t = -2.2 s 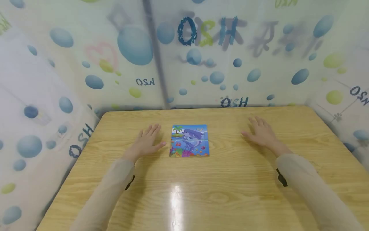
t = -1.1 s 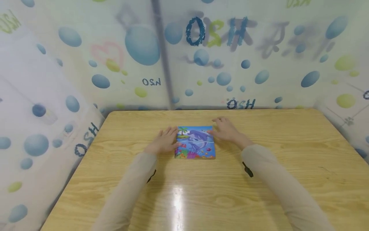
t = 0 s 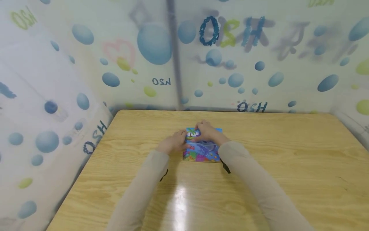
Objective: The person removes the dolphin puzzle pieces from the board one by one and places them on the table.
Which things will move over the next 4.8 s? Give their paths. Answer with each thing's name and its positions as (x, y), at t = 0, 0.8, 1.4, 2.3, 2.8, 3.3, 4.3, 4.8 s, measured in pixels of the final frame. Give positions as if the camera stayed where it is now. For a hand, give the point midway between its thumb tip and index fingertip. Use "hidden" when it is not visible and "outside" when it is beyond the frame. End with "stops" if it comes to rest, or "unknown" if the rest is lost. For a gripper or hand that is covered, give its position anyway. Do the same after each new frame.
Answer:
palm tree corner puzzle piece: (192, 133) (192, 133) (193, 132) (209, 130) (220, 130) (234, 132) (235, 135) (236, 135)
right hand: (190, 136) (189, 135) (190, 131) (207, 128) (217, 128) (232, 129) (234, 132) (227, 125)

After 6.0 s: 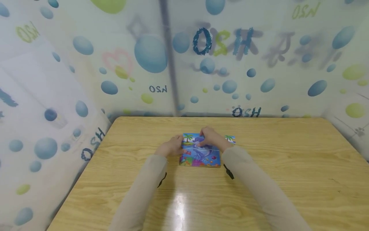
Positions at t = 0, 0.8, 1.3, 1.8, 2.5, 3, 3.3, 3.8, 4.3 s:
dolphin head edge puzzle piece: (198, 137) (199, 138) (200, 137) (204, 135) (223, 135) (240, 135) (248, 136) (251, 139) (249, 139)
right hand: (196, 141) (195, 140) (197, 138) (202, 135) (219, 133) (236, 134) (244, 133) (250, 137) (249, 137)

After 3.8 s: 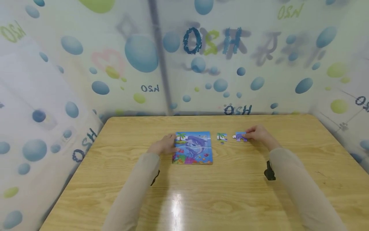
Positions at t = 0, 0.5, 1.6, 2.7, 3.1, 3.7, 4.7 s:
blue sky corner puzzle piece: (205, 137) (205, 137) (205, 137) (205, 137) (204, 136) (203, 134) (217, 132)
right hand: (241, 135) (240, 135) (212, 129) (198, 139) (198, 138) (199, 135) (214, 132)

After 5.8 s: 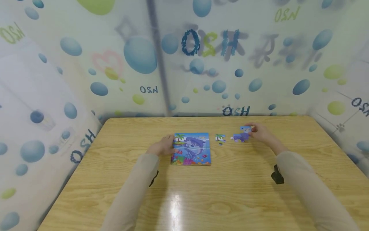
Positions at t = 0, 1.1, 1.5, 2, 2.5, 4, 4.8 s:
blue sky corner puzzle piece: (246, 130) (259, 138) stops
right hand: (243, 129) (259, 136) (261, 133) (251, 130) (231, 128) (182, 141) (176, 146)

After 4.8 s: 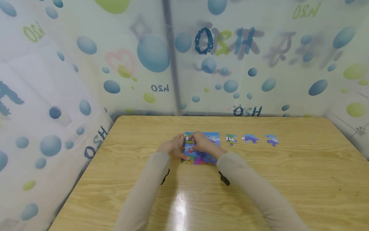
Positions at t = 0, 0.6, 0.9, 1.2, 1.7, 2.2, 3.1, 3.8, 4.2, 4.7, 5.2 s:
blue water edge puzzle piece: (189, 148) (190, 147) (191, 147) (195, 147) (205, 145) (220, 147) (235, 153) stops
right hand: (186, 145) (187, 146) (187, 144) (191, 143) (202, 142) (215, 143) (232, 147) (231, 145) (226, 141) (211, 138) (198, 144)

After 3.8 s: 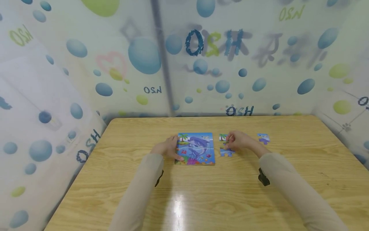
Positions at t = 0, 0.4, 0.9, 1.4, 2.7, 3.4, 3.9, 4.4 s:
dolphin body center puzzle piece: (195, 148) (195, 148) (195, 148) (195, 148) (193, 143) (206, 143) (228, 143) (239, 147)
right hand: (224, 144) (218, 140) (204, 139) (191, 145) (190, 142) (203, 141) (225, 141) (237, 142)

